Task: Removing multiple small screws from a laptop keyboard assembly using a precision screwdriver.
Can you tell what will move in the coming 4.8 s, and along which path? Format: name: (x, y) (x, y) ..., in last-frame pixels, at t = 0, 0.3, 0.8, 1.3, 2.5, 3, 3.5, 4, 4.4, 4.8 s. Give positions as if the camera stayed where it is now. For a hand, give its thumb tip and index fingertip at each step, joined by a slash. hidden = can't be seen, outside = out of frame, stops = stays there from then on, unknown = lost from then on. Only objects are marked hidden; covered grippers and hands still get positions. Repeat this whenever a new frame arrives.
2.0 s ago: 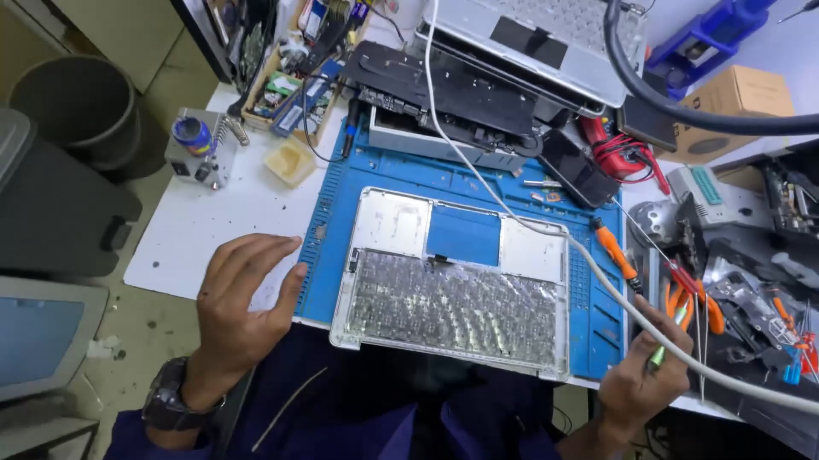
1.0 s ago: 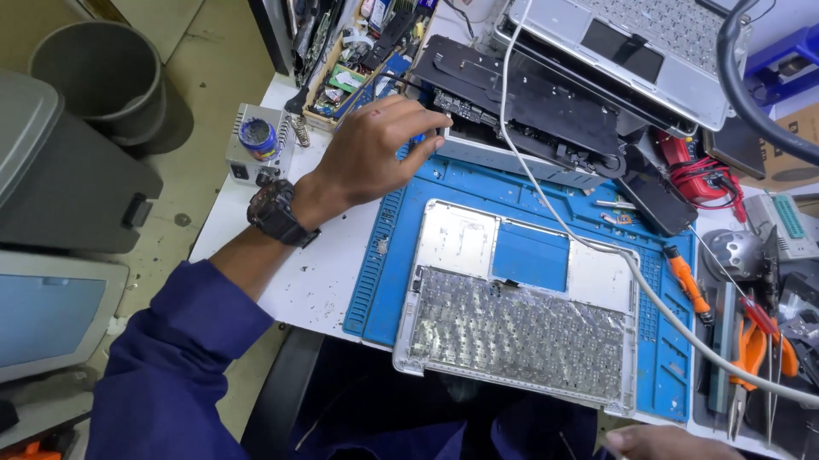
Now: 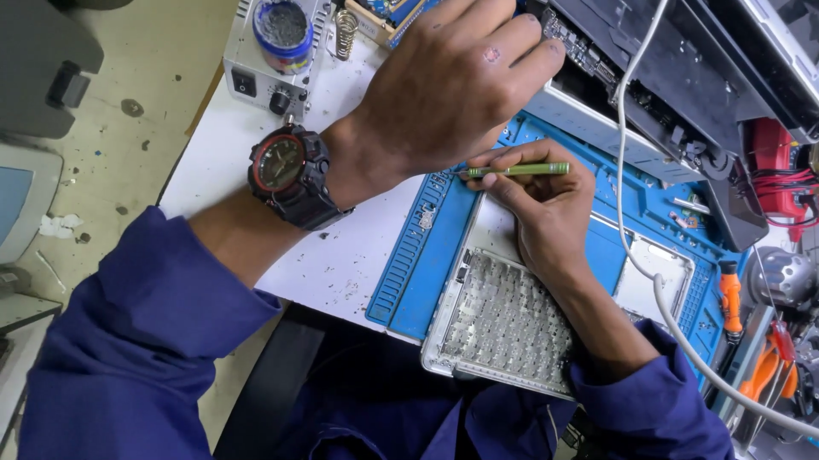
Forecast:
green precision screwdriver: (514, 170) (510, 170) (517, 170) (549, 178) (602, 235) (600, 232) (602, 233) (603, 235) (602, 235) (619, 241)
left hand: (530, 48)/(523, 66) (525, 59)/(520, 73) (510, 69)/(520, 88) (511, 105)/(529, 106) (506, 229)/(500, 232) (534, 236)/(504, 237) (528, 225)/(493, 237) (536, 223)/(507, 230) (531, 215)/(500, 230) (543, 218)/(558, 222)
right hand: (480, 176)/(496, 169) (476, 177)/(491, 167) (484, 175)/(498, 166) (512, 184)/(531, 172) (572, 240)/(582, 232) (573, 239)/(581, 230) (572, 238)/(582, 232) (573, 239)/(585, 233) (574, 240)/(585, 234) (593, 245)/(605, 238)

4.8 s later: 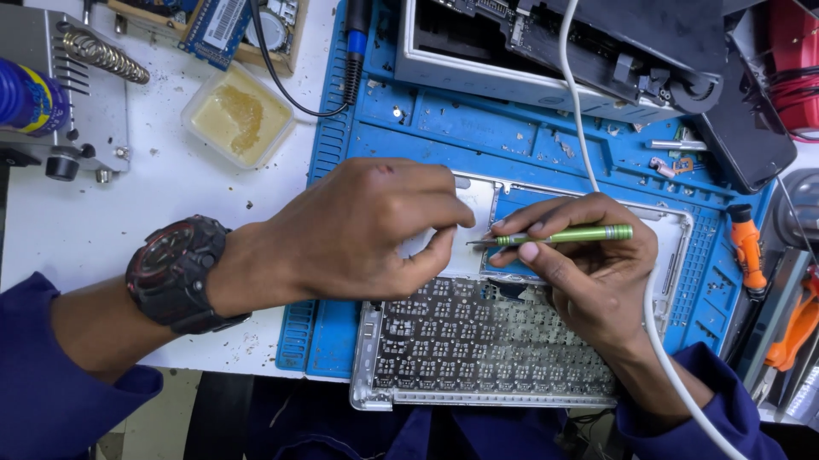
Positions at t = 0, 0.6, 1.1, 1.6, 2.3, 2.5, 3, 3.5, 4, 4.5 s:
green precision screwdriver: (554, 236) (569, 239) (570, 242) (570, 243) (578, 245) (575, 248) (570, 259) (557, 267) (549, 269) (548, 256)
left hand: (446, 227)/(470, 226) (471, 246)/(478, 239) (473, 241)/(476, 247) (475, 253)/(474, 245) (473, 258)/(468, 248) (474, 257)/(472, 244) (474, 247)/(470, 235) (469, 239)/(468, 229) stops
right hand: (522, 247)/(536, 236) (536, 246)/(554, 234) (534, 249)/(551, 238) (532, 252)/(550, 239) (539, 254)/(553, 242) (538, 257)/(550, 249) (532, 259)/(553, 253) (526, 262)/(536, 251) (514, 264)/(527, 259) (528, 250)/(535, 241)

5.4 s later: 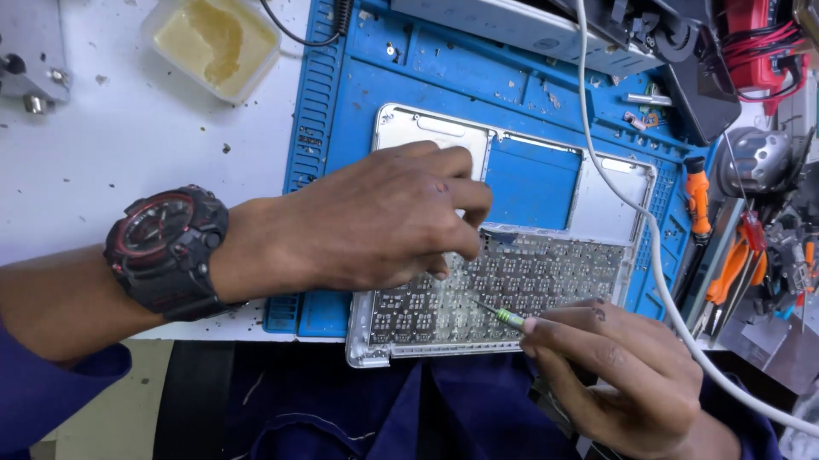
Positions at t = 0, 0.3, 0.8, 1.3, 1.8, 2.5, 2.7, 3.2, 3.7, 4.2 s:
green precision screwdriver: (520, 322) (501, 302) (470, 283) (466, 281) (473, 287) (472, 286) (484, 288) (469, 280) (519, 214) (536, 190)
left hand: (446, 280)/(452, 257) (425, 261)/(433, 260) (425, 271)/(422, 256) (437, 270)/(427, 255) (433, 267)/(430, 257) (433, 259)/(422, 258) (432, 266)/(424, 255) (431, 282)/(427, 257) (458, 131)/(486, 118) (453, 137)/(452, 140)
right hand: (536, 339)/(529, 327) (534, 356)/(502, 315) (505, 331)/(476, 288) (500, 321)/(470, 288) (496, 308)/(496, 290) (502, 297)/(496, 290) (475, 305)/(533, 313) (479, 307)/(491, 297) (541, 233)/(536, 225) (534, 199)/(530, 187)

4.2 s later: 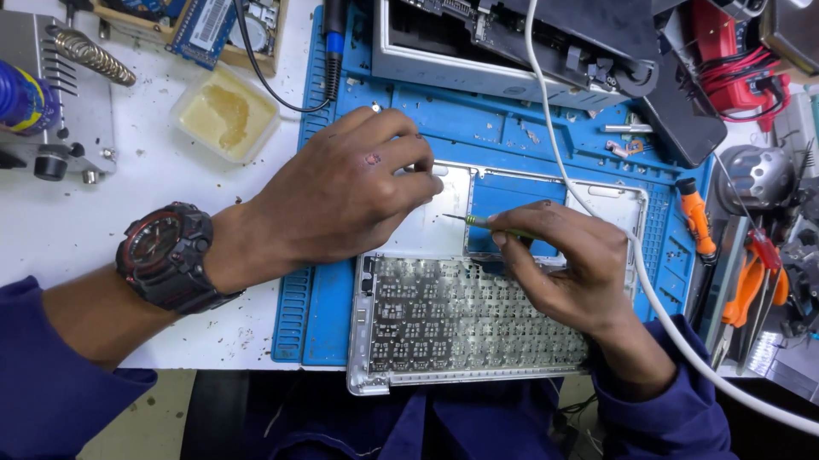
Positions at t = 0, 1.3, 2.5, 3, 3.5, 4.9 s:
green precision screwdriver: (496, 227) (516, 235) (506, 235) (501, 234) (498, 235) (486, 283)
left hand: (422, 185)/(422, 187) (461, 225)/(464, 221) (454, 221)/(453, 221) (454, 223)/(449, 224) (452, 224)/(450, 225) (432, 249)/(439, 228)
right hand: (495, 236)/(491, 225) (527, 246)/(539, 244) (520, 244)/(523, 242) (519, 246)/(516, 241) (518, 244)/(509, 237) (503, 301)/(498, 283)

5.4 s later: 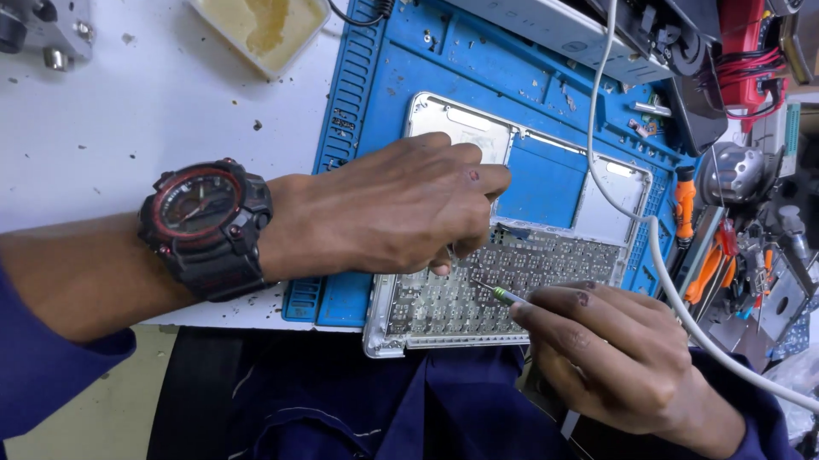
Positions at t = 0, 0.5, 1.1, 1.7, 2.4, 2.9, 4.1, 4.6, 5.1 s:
green precision screwdriver: (512, 299) (470, 288) (447, 280) (446, 283) (466, 290) (458, 291) (455, 288) (458, 286) (446, 286)
left hand: (467, 244)/(461, 238) (460, 246)/(448, 254) (446, 236)/(428, 258) (432, 240)/(430, 262) (442, 244)/(440, 260) (434, 245)/(439, 264) (424, 258)/(446, 262) (424, 304)/(440, 262) (429, 293)/(434, 261)
right hand: (541, 332)/(518, 311) (496, 321)/(477, 295) (468, 309)/(455, 288) (467, 314)/(457, 288) (456, 312)/(525, 317) (481, 307)/(497, 301) (469, 312)/(491, 301) (454, 308)/(516, 331) (469, 294)/(475, 299)

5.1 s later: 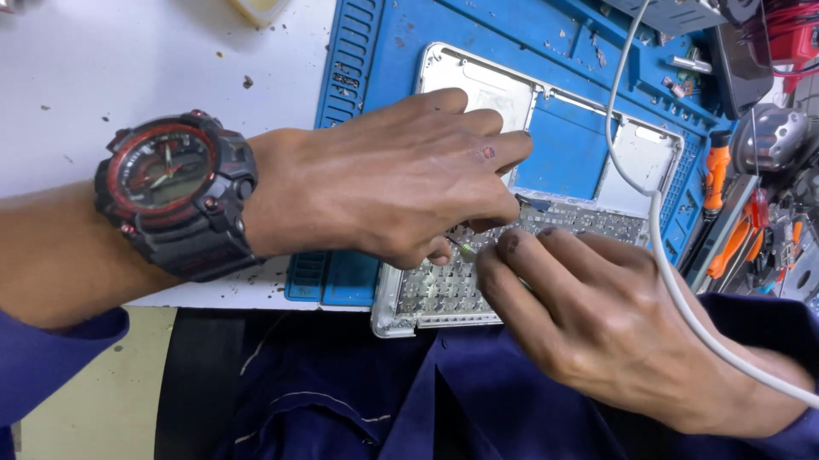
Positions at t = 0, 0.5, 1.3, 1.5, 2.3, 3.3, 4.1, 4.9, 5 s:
green precision screwdriver: (468, 252) (531, 248) (576, 164) (568, 160) (594, 163) (606, 168) (605, 168) stops
left hand: (446, 261)/(452, 227) (442, 285)/(485, 216) (493, 123)/(495, 117) (483, 114)/(489, 117) (525, 140)/(536, 117) (561, 148)/(562, 144) (553, 145)/(563, 138) (550, 143)/(558, 144) (551, 143)/(556, 144)
right hand: (495, 261)/(501, 266) (541, 275)/(551, 250) (591, 189)/(588, 168) (580, 183)/(573, 156) (611, 183)/(621, 172) (611, 185)/(626, 185) (607, 188)/(626, 182) stops

